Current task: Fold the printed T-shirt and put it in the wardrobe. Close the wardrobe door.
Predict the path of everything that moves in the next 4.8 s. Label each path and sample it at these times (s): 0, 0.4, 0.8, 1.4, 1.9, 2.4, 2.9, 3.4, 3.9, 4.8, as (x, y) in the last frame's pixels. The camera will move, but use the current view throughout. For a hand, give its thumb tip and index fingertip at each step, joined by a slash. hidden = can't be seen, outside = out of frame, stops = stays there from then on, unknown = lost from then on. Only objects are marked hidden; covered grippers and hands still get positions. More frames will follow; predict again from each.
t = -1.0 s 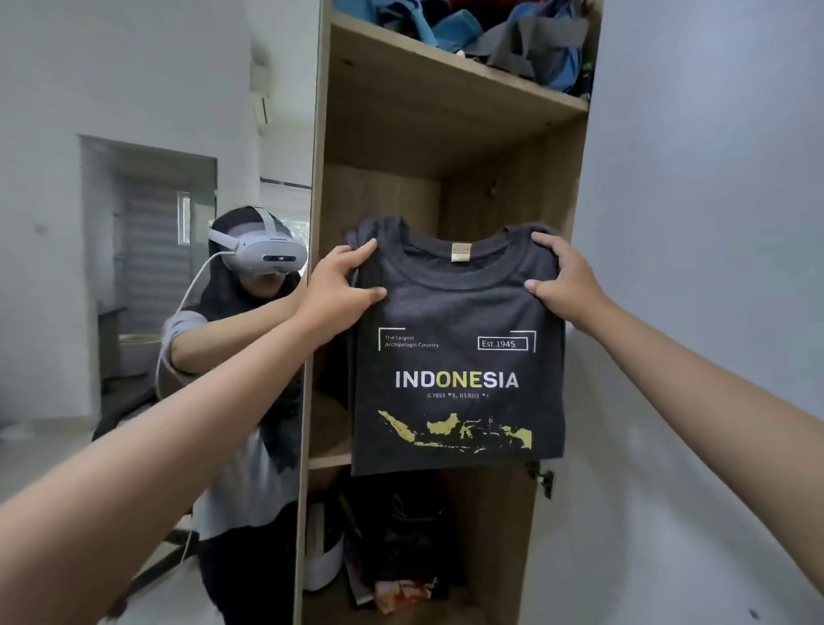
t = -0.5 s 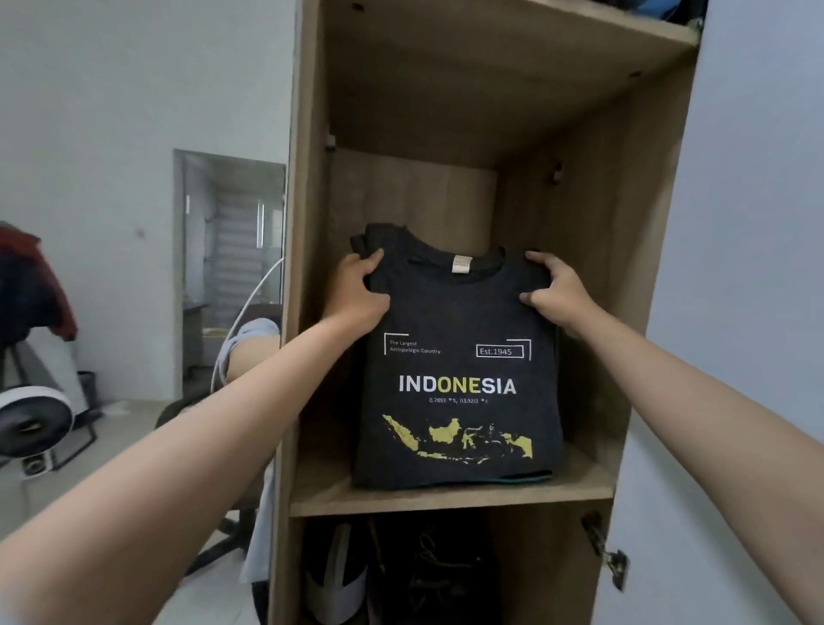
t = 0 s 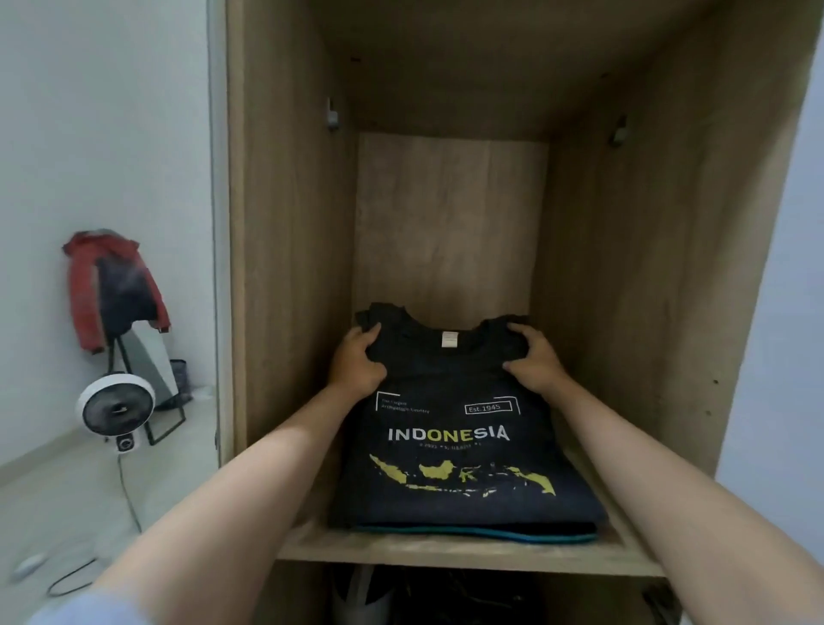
folded dark Indonesia-print T-shirt stack: (456, 425) (449, 443) (441, 443) (454, 456) (454, 456) (454, 456) (454, 456) hidden hidden hidden
white wardrobe door: (783, 361) (783, 361) (783, 361) (783, 361) (783, 361) outside outside (543, 601) (491, 486) (472, 496)
left hand: (380, 367)/(377, 322) (415, 392)/(405, 366) (422, 465)/(402, 430) outside/(446, 579) unknown
right hand: (506, 368)/(507, 328) (462, 383)/(480, 360) (473, 443)/(493, 423) outside/(602, 621) unknown

